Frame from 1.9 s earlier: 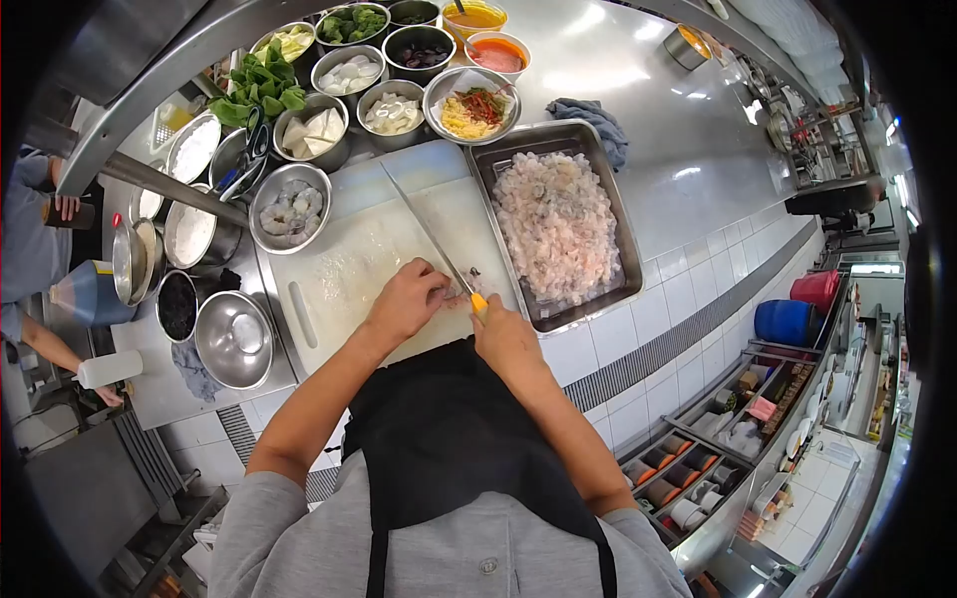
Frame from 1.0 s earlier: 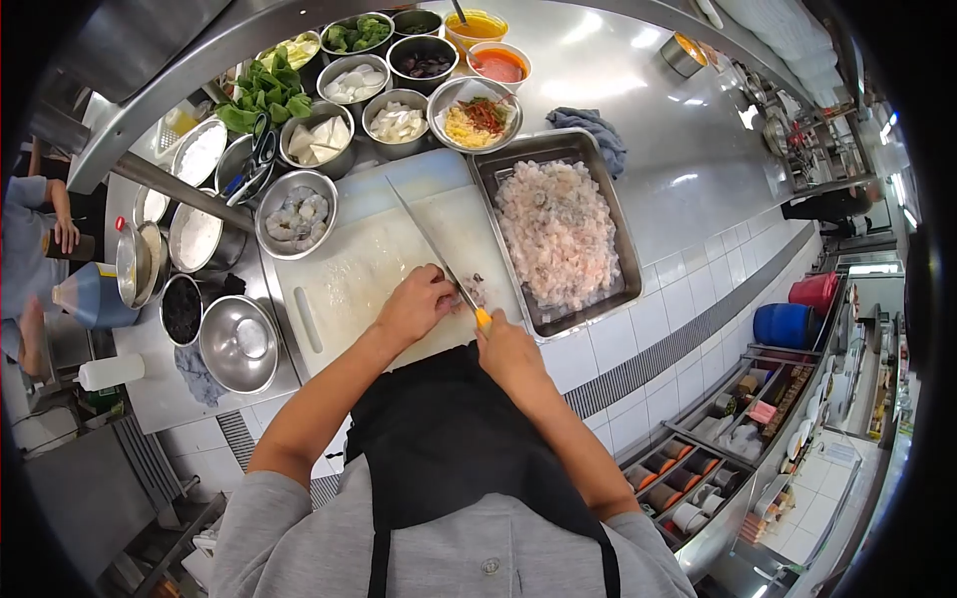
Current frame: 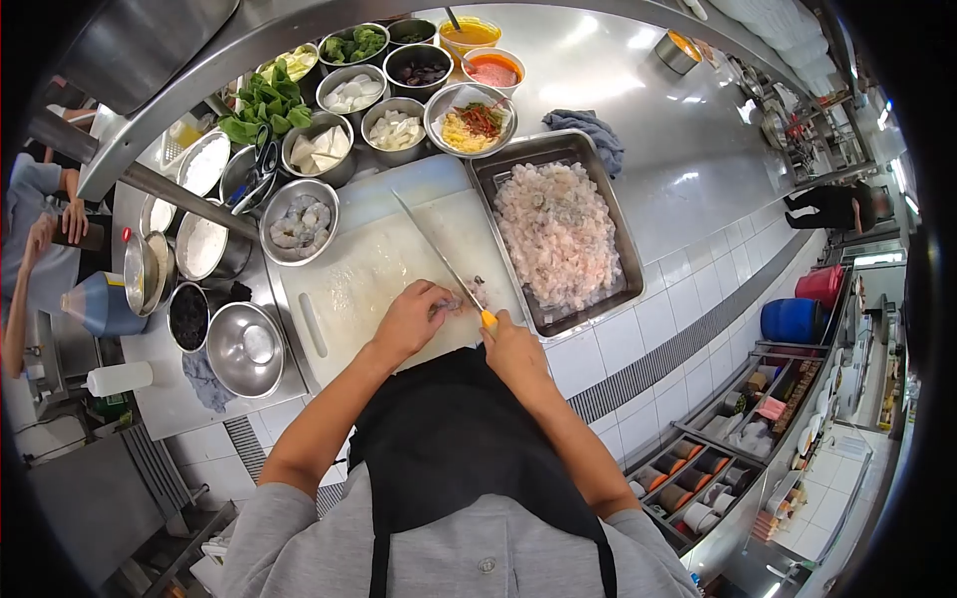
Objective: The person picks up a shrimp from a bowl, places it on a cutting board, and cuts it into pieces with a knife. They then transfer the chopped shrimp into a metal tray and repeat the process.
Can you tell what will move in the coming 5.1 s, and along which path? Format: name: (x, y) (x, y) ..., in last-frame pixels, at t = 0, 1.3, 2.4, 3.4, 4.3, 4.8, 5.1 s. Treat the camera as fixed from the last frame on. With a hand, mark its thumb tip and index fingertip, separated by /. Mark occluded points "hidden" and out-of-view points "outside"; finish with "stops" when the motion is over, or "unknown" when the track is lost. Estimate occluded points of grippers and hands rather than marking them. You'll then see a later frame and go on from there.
long knife with yellow handle: (450, 268) (448, 273) (432, 257) (434, 263) (432, 270) (432, 277) (429, 263)
right hand: (482, 332)/(500, 324) (481, 342)/(498, 334) (463, 322)/(479, 313) (467, 328)/(484, 321) (469, 340)/(485, 330) (469, 350)/(484, 339) (458, 326)/(475, 317)

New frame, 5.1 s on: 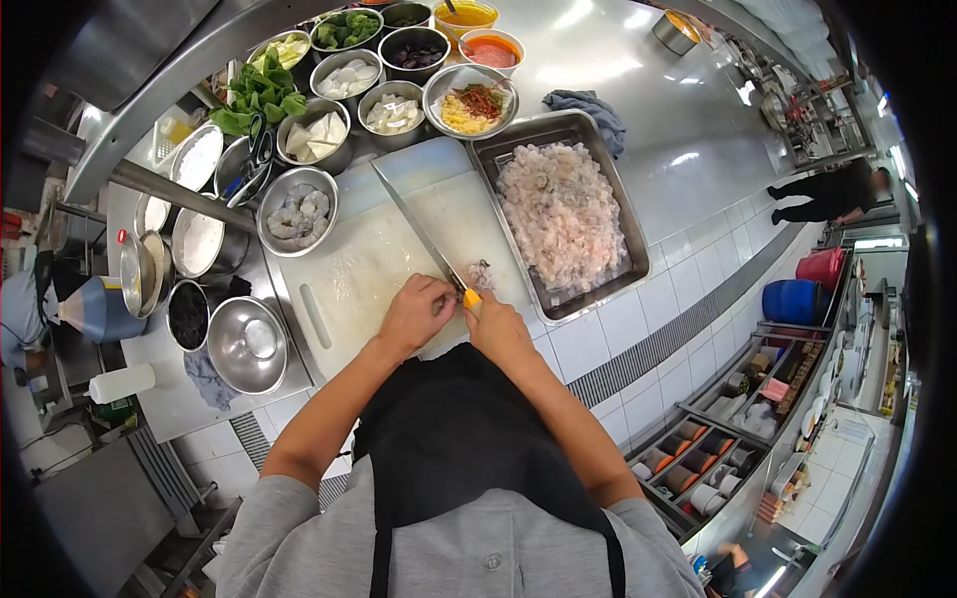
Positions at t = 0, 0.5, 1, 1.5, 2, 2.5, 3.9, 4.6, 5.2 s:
right hand: (465, 312)/(482, 301) (466, 318)/(489, 310) (466, 318)/(486, 310) (472, 340)/(490, 329) (462, 322)/(478, 314) (460, 317)/(476, 307) (473, 320)/(492, 314) (465, 316)/(482, 308) (469, 312)/(484, 301)

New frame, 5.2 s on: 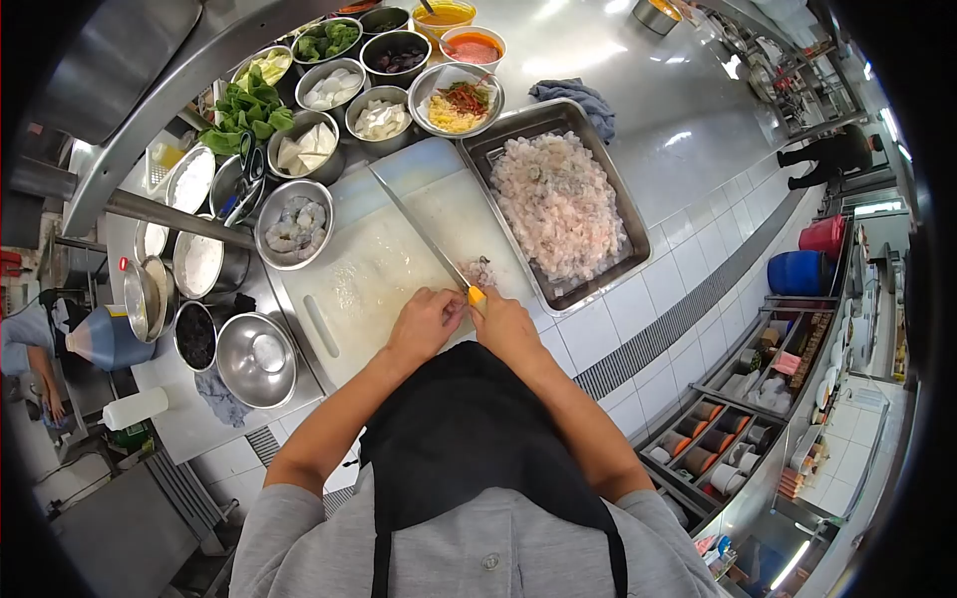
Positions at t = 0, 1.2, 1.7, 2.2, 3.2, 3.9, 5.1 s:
long knife with yellow handle: (434, 247) (428, 264) (422, 261) (432, 255) (454, 285) (481, 289) (519, 303)
left hand: (458, 315)/(456, 306) (452, 313)/(451, 306) (444, 314)/(446, 306) (435, 309)/(438, 303) (482, 270)/(483, 260) (485, 239)/(490, 230) (480, 306)/(483, 248)
right hand: (472, 309)/(487, 297) (471, 329)/(486, 321) (462, 323)/(475, 313) (472, 320)/(487, 309) (513, 329)/(513, 312) (515, 337)/(521, 322) (545, 369)/(554, 369)

